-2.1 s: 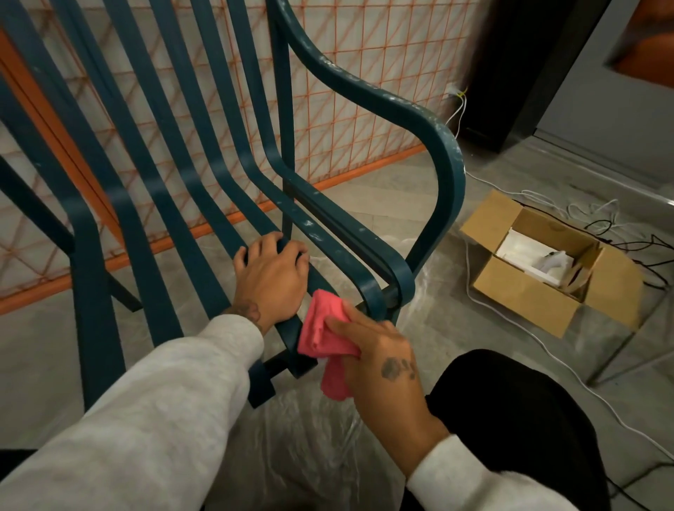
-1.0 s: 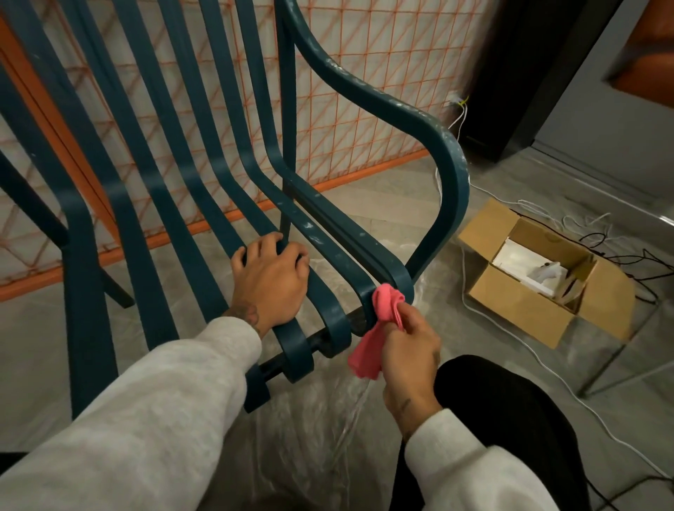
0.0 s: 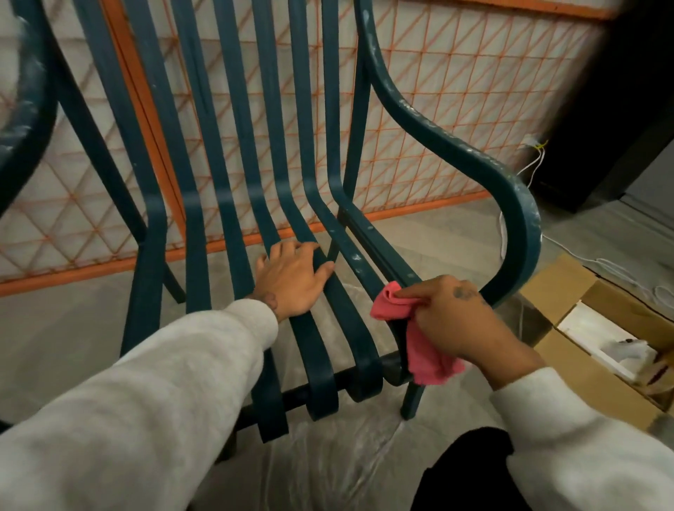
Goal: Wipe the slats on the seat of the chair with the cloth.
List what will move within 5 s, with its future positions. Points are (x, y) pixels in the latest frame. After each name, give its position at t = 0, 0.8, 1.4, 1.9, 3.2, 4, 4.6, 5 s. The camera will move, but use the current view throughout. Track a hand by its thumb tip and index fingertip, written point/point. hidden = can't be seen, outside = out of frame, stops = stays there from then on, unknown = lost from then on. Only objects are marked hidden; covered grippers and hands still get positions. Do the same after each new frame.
pink cloth: (409, 321) (333, 243) (333, 243) (336, 245) (294, 201) (309, 201) (323, 224) (353, 267)
left hand: (332, 261)/(316, 242) (314, 254)/(302, 233) (313, 253)/(301, 235) (313, 252)/(301, 235) (295, 241)/(284, 232) stops
right hand: (422, 307)/(389, 287) (352, 265)/(351, 249) (348, 265)/(350, 246) (349, 267)/(351, 247) (310, 211)/(315, 202) (315, 215)/(325, 193) (336, 240)/(336, 223) (368, 301)/(368, 281)

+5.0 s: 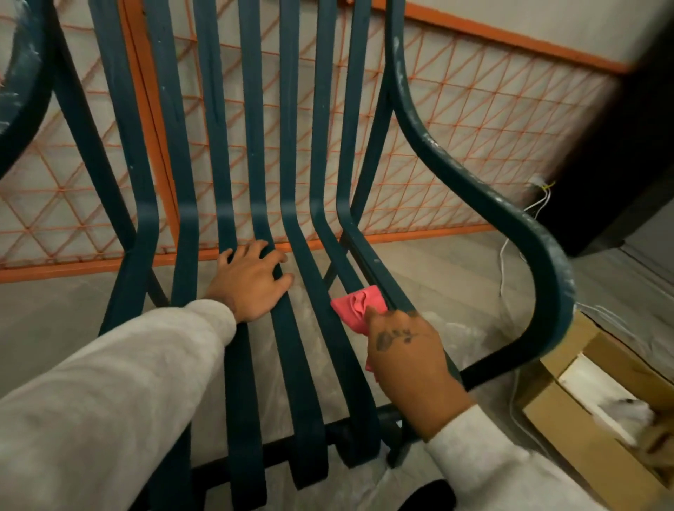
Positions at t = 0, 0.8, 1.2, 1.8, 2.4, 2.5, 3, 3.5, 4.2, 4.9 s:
pink cloth: (359, 309) (474, 342) (428, 352) (416, 461) (458, 390) (445, 363) (393, 292) (394, 295) (384, 238) (343, 230)
left hand: (292, 270)/(286, 255) (375, 313)/(372, 289) (373, 313)/(371, 292) (375, 311)/(373, 293) (375, 311)/(373, 291) (374, 310)/(373, 292) (375, 311)/(374, 290) (360, 290)/(352, 268) (344, 275)/(343, 254) (342, 275)/(341, 253)
right hand: (373, 349)/(374, 327) (504, 339)/(481, 307) (444, 394)/(431, 343) (437, 457)/(429, 422) (463, 402)/(467, 372) (452, 392)/(452, 358) (405, 311)/(407, 287) (414, 310)/(410, 295) (395, 237)/(396, 226) (359, 248)/(361, 237)

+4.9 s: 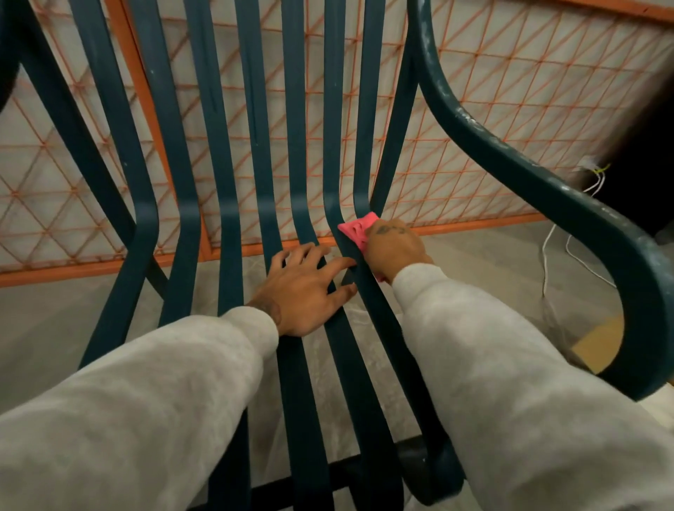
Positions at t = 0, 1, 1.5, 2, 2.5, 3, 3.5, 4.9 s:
pink cloth: (358, 229) (355, 223) (359, 227) (359, 225) (366, 231) (360, 222) (385, 265) (231, 380)
left hand: (356, 282)/(356, 256) (354, 280)/(356, 253) (354, 281)/(356, 253) (353, 281)/(356, 254) (352, 281)/(356, 253) (350, 282)/(352, 255) (351, 282)/(355, 256) (193, 389)/(211, 351)
right hand: (377, 249)/(379, 235) (376, 235)/(372, 213) (378, 234)/(376, 216) (376, 238)/(378, 217) (383, 240)/(382, 226) (376, 234)/(374, 215) (407, 278)/(406, 259) (249, 342)/(205, 317)

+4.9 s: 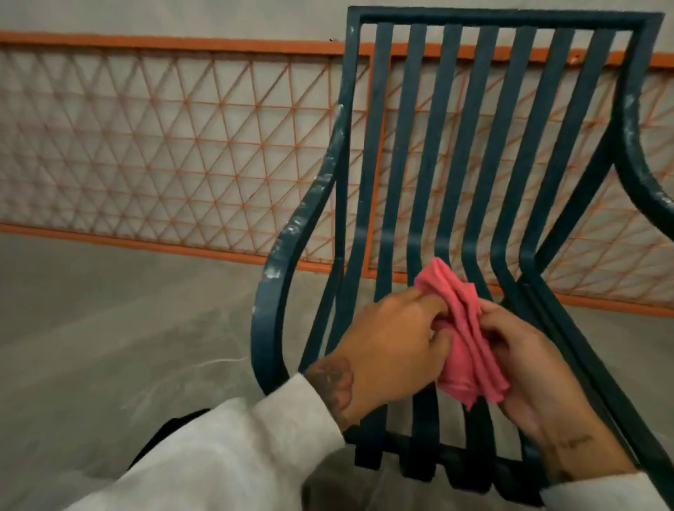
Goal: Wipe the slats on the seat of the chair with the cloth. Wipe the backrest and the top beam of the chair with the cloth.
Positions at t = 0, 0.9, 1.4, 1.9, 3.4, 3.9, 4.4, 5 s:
pink cloth: (461, 332) (241, 310) (248, 303) (265, 374) (263, 272) (320, 214) (275, 269) (282, 259)
left hand: (452, 325)/(453, 313) (235, 332)/(259, 327) (227, 297)/(260, 320) (221, 295)/(257, 332) (216, 223)/(274, 288) (261, 232)/(288, 249) (267, 241)/(294, 246) (234, 211)/(296, 255)
right hand: (470, 316)/(447, 296) (267, 317)/(231, 291) (269, 301)/(237, 282) (280, 387)/(246, 378) (287, 262)/(253, 245) (329, 186)/(295, 170) (287, 248)/(246, 248) (291, 237)/(253, 241)

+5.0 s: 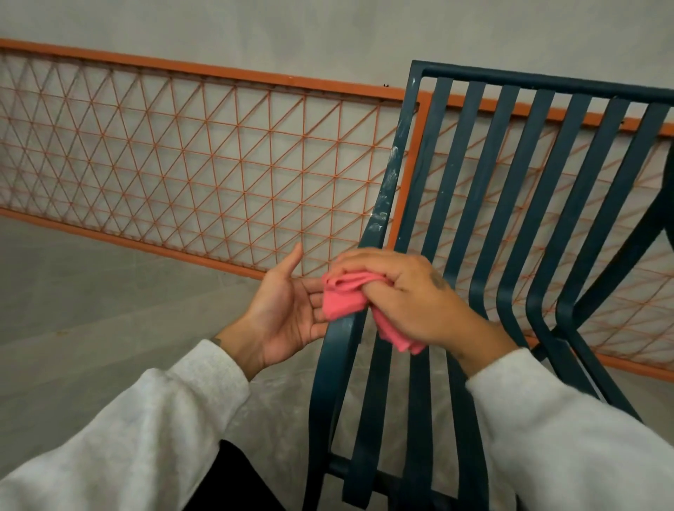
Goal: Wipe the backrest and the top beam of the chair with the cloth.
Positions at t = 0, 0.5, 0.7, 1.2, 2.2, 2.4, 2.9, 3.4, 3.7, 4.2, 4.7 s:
pink cloth: (356, 298) (356, 300) (364, 272) (424, 244) (384, 256) (415, 209) (356, 226) (364, 231) (362, 220) (365, 222) (380, 266)
left hand: (305, 244)/(358, 292) (311, 237)/(357, 288) (313, 240)/(356, 294) (370, 253)/(370, 261) (377, 253)/(378, 255) (378, 247)/(378, 249) (376, 248)/(377, 244) (377, 247)/(377, 247) (378, 246)/(376, 246) (377, 248)/(379, 247) (383, 244)/(384, 250)
right hand: (366, 277)/(330, 278) (370, 284)/(338, 272) (376, 262)/(343, 248) (432, 220)/(419, 196) (390, 247)/(364, 220) (420, 195)/(417, 178) (372, 214)/(354, 206) (377, 219)/(359, 210) (378, 209)/(361, 200) (382, 212)/(367, 200) (397, 254)/(375, 236)

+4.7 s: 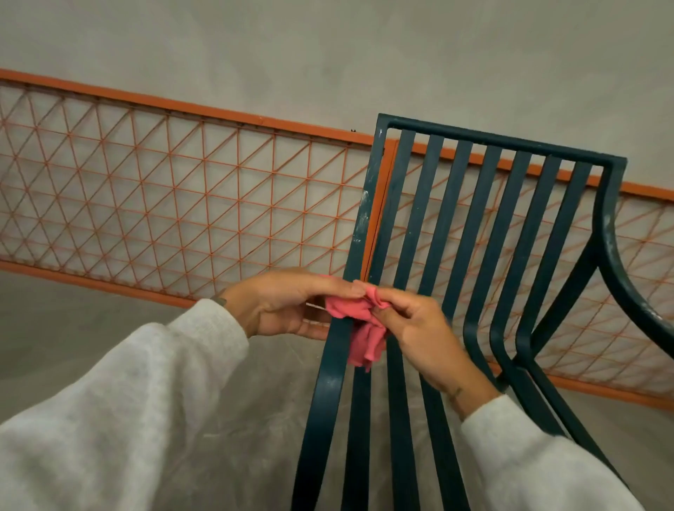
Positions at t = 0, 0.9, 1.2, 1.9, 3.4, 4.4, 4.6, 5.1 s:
pink cloth: (360, 316) (339, 272) (332, 274) (388, 218) (364, 227) (368, 173) (360, 206) (362, 215)
left hand: (364, 297)/(364, 300) (347, 281)/(352, 273) (327, 283)/(344, 279) (355, 251)/(358, 255) (362, 238)/(365, 233) stops
right hand: (376, 303)/(354, 286) (340, 266)/(338, 268) (327, 266)/(333, 260) (386, 200)/(388, 192) (356, 225)/(355, 220) (377, 179)/(367, 167) (370, 208)/(354, 198) (372, 214)/(354, 204)

